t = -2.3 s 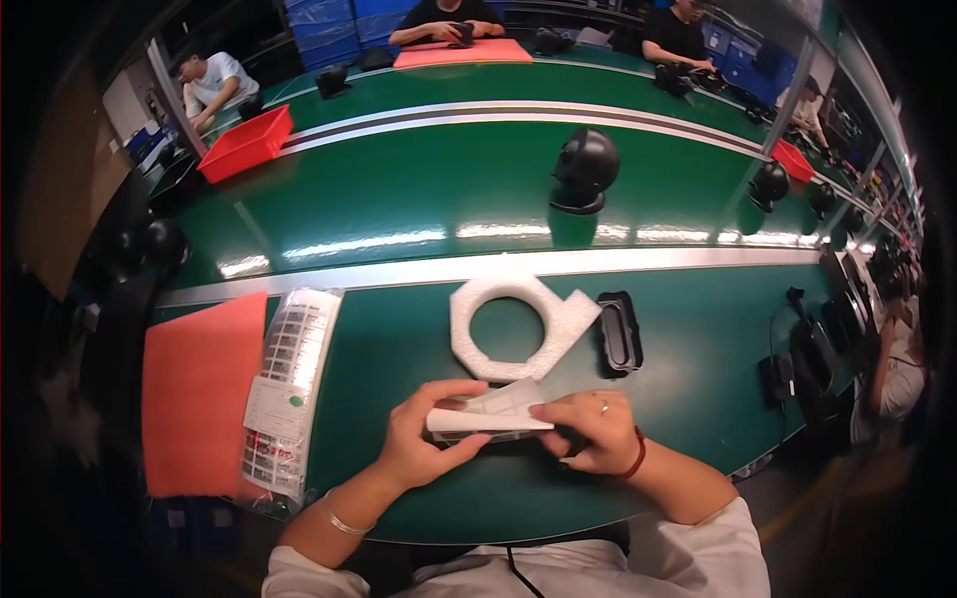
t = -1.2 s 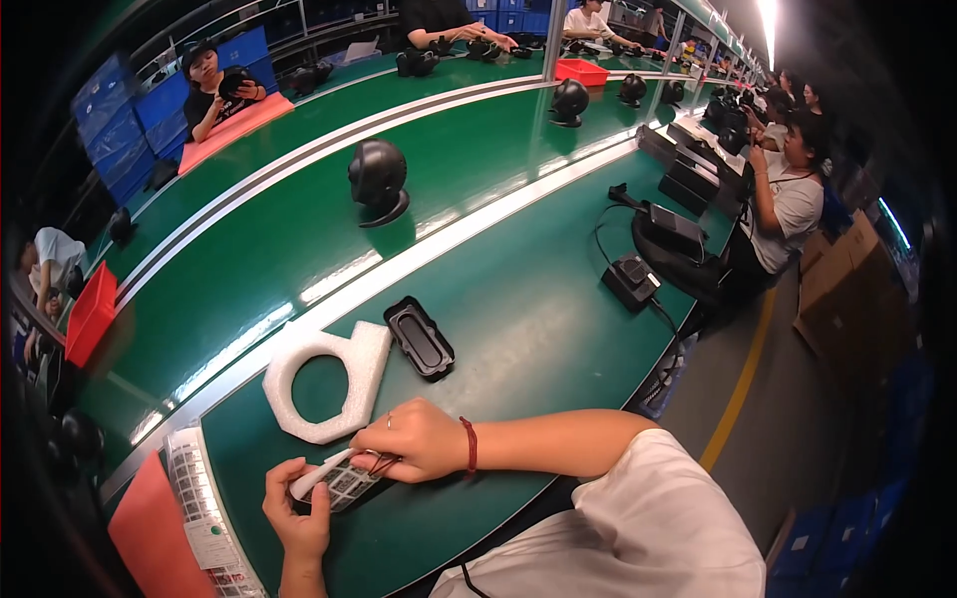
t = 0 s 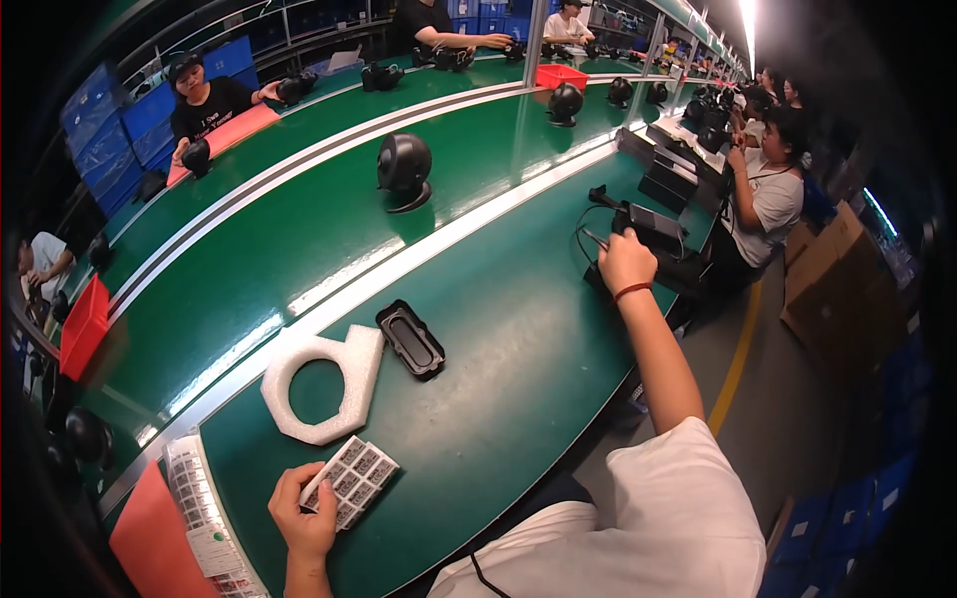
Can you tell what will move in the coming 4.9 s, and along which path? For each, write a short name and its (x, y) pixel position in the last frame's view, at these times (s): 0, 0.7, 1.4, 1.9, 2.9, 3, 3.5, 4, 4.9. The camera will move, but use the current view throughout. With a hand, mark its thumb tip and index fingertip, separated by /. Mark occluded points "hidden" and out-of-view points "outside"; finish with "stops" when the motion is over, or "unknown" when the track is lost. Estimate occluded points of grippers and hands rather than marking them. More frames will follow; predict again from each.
sheet of printed labels: (353, 480) (351, 478) (360, 502) (363, 503) (359, 475) (355, 472) (356, 471) (370, 493) (403, 497)
black tweezers: (595, 239) (596, 239) (523, 348) (417, 483) hidden hidden (413, 434) (433, 442) (200, 400)
left hand: (322, 484)/(317, 471) (326, 478)/(320, 465) (343, 490)/(334, 476) (359, 503)/(350, 497) (332, 478)/(319, 484) (333, 480)/(319, 481) (328, 479)/(309, 468) (334, 483)/(327, 489) (391, 486)/(380, 471)
right hand: (604, 245)/(611, 247) (601, 246)/(610, 252) (365, 486)/(341, 466) (391, 486)/(356, 466) (390, 453)/(372, 424) (385, 449)/(368, 423) (386, 451)/(365, 427) (389, 454)/(384, 445) (204, 388)/(193, 390)

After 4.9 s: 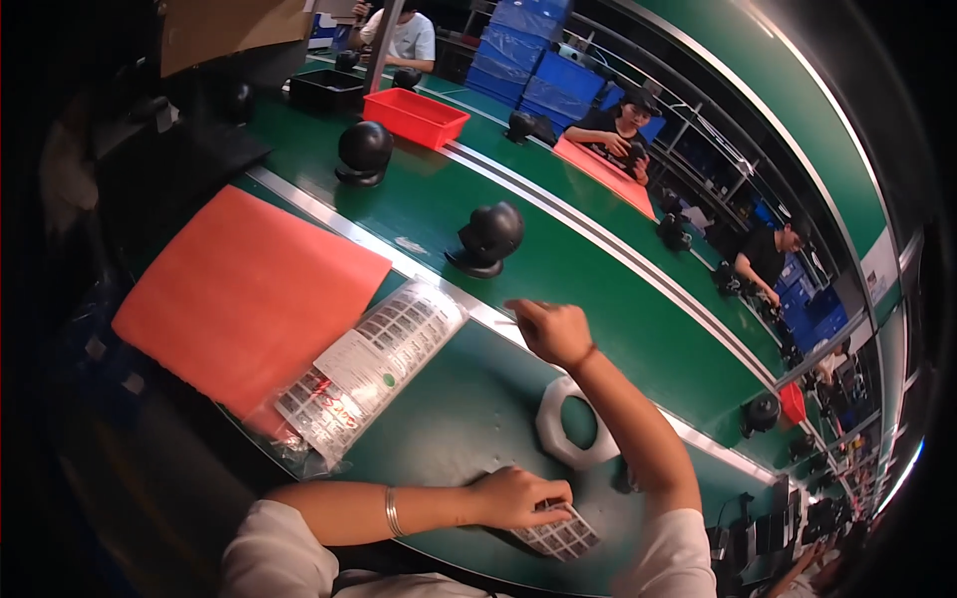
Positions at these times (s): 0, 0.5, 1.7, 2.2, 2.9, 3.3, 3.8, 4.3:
sheet of printed labels: (556, 529) (555, 543) (558, 499) (546, 503) (552, 514) (546, 504) stops
black tweezers: (505, 317) (536, 271) (681, 517) (623, 514) (620, 521) (599, 510) (591, 496) (593, 493)
black round device with stand: (487, 239) (545, 254) (602, 408) stops
left hand: (568, 518)/(563, 503) (569, 532)/(567, 514) (543, 477)/(546, 471) (533, 483)/(537, 474) (540, 494)/(546, 479) (536, 493)/(548, 444) (529, 490)/(543, 428) (528, 489)/(541, 428)
right hand: (521, 319)/(512, 307) (540, 282)/(554, 281) (690, 505)/(658, 492) (596, 523)/(610, 493) (593, 515)/(600, 505) (597, 513)/(598, 501) (587, 493)/(588, 478) (590, 484)/(589, 475)

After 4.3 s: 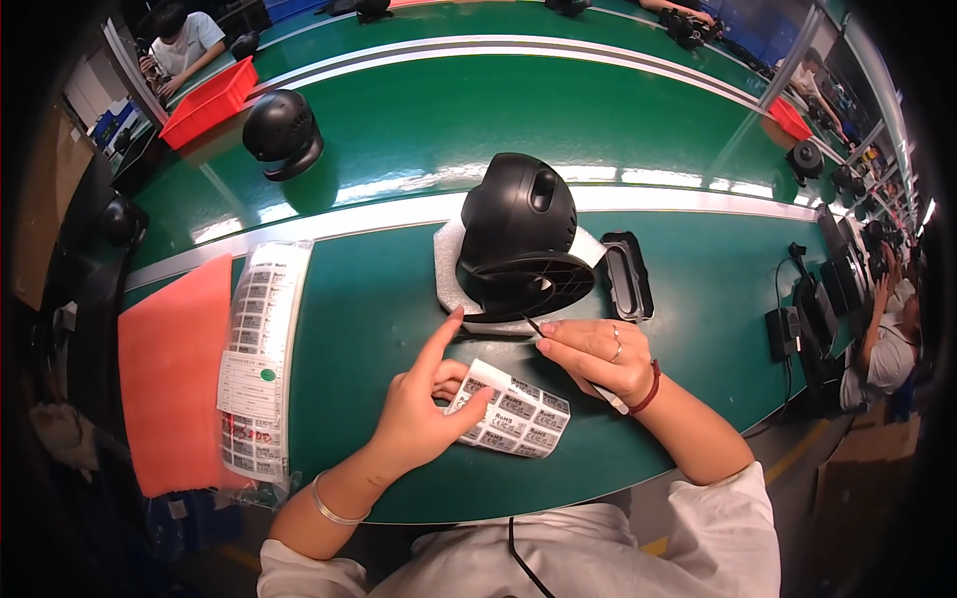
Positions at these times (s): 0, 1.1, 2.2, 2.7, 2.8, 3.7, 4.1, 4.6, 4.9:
sheet of printed labels: (513, 411) (515, 417) (522, 412) (520, 417) (523, 423) (529, 407) (485, 406) stops
black tweezers: (571, 363) (553, 369) hidden hidden hidden hidden (555, 408) (630, 368) (583, 421)
black round device with stand: (522, 238) (522, 238) (580, 92) stops
black round device with stand: (283, 133) (283, 133) (283, 133) (283, 133) (328, 118) (514, 260) stops
left hand: (484, 397)/(455, 312) (493, 403)/(463, 317) (508, 388)/(486, 298) (507, 396)/(483, 305) (512, 397)/(488, 305) (492, 405)/(492, 380) (503, 406)/(498, 377) (477, 388)/(480, 375) (487, 381)/(482, 362)
right hand: (563, 351)/(550, 343) (546, 357)/(541, 342) (581, 125)/(586, 130) (438, 157)/(412, 138) (439, 147)/(426, 135) (560, 368)/(571, 317) (526, 399)/(526, 391) (591, 393)/(592, 343) (552, 436)/(533, 407)

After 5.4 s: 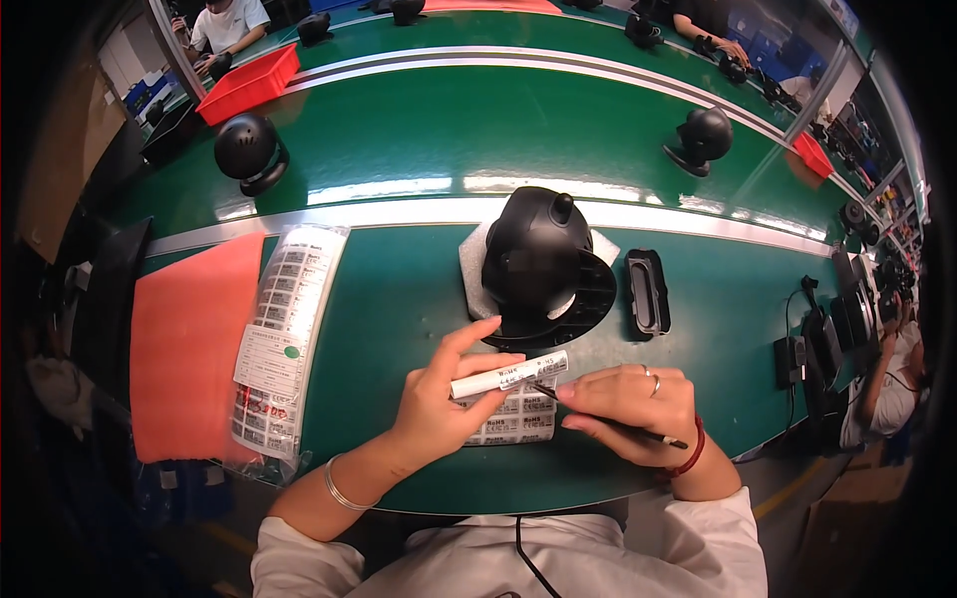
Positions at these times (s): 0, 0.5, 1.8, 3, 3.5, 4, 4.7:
sheet of printed labels: (511, 401) (512, 412) (512, 418) (519, 417) (530, 418) (522, 417) (520, 412)
black tweezers: (610, 419) (590, 400) (578, 391) hidden hidden hidden hidden
white foam ring: (519, 275) (519, 275) (519, 275) (526, 280) (527, 288) (535, 303) (542, 284)
black round device with stand: (544, 266) (544, 266) (544, 266) (557, 107) (665, 130) stops
black round device with stand: (251, 152) (251, 152) (251, 152) (251, 152) (317, 139) (439, 159) (621, 137)
left hand: (509, 389)/(492, 316) (513, 396)/(503, 322) (519, 401)/(508, 326) (532, 395)/(520, 309) (535, 400)/(527, 315) (534, 393)/(502, 295) (528, 387)/(510, 299)
right hand: (570, 419)/(568, 398) (592, 406)/(575, 393) (562, 381)/(559, 368) (537, 141)/(568, 139) (394, 180)/(396, 167) (530, 166)/(545, 146) (709, 232)/(719, 197)

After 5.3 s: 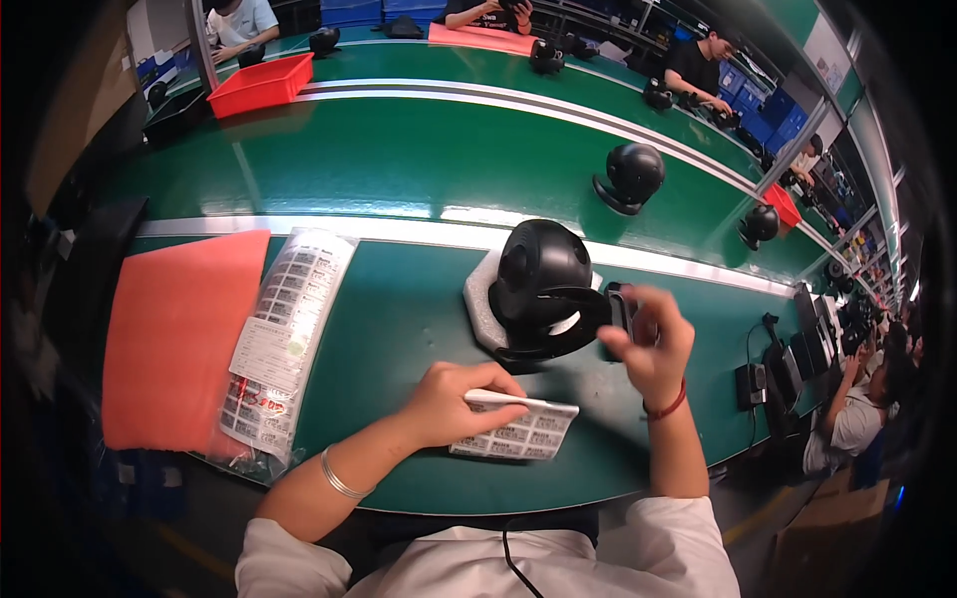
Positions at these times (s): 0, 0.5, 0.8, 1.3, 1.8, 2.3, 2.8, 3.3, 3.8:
sheet of printed labels: (520, 428) (508, 409) (507, 406) (495, 400) (494, 400) (491, 409) stops
black tweezers: hidden (583, 406) (578, 390) (640, 371) (616, 384) (602, 406) (579, 397) (574, 398) (568, 397)
left hand: (521, 413)/(516, 397) (500, 398)/(492, 382) (498, 394)/(488, 383) (489, 379)/(478, 375) (491, 381)/(477, 375) (494, 401)/(496, 350) stops
right hand: (591, 333)/(625, 293) (550, 399)/(553, 395) (544, 401)/(544, 364) (606, 394)/(613, 359) (584, 396)/(587, 374) (607, 419)/(607, 411) (582, 404)/(571, 390) (578, 402)/(568, 391) (567, 400)/(559, 391)

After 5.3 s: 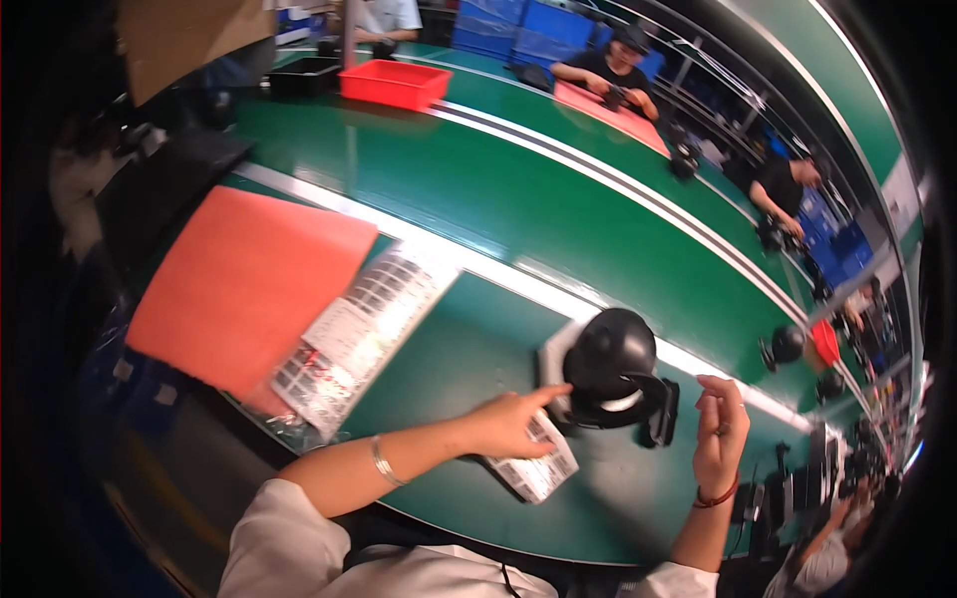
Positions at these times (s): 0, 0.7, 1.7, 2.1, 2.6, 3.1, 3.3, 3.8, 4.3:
sheet of printed labels: (534, 460) (540, 459) (561, 448) (580, 437) (576, 435) (571, 440) stops
black tweezers: hidden hidden (612, 488) (620, 499) (622, 478) (617, 499) (645, 491) (630, 465) (634, 481)
black round device with stand: (610, 366) (663, 253) (682, 277) stops
left hand: (548, 449)/(567, 385) (559, 450)/(578, 394) (546, 452)/(558, 410) (532, 432)/(536, 403) (520, 442)/(535, 431) (544, 441)/(547, 397) (538, 441)/(549, 389) (537, 459)/(557, 409) (536, 443)/(548, 407)
right hand: (697, 404)/(703, 382) (641, 276)/(649, 274) (580, 464)/(609, 429) (594, 477)/(607, 458) (587, 468)/(611, 425) (584, 484)/(588, 470) (609, 470)/(629, 453) (605, 461)/(604, 444) (594, 479)/(603, 442)

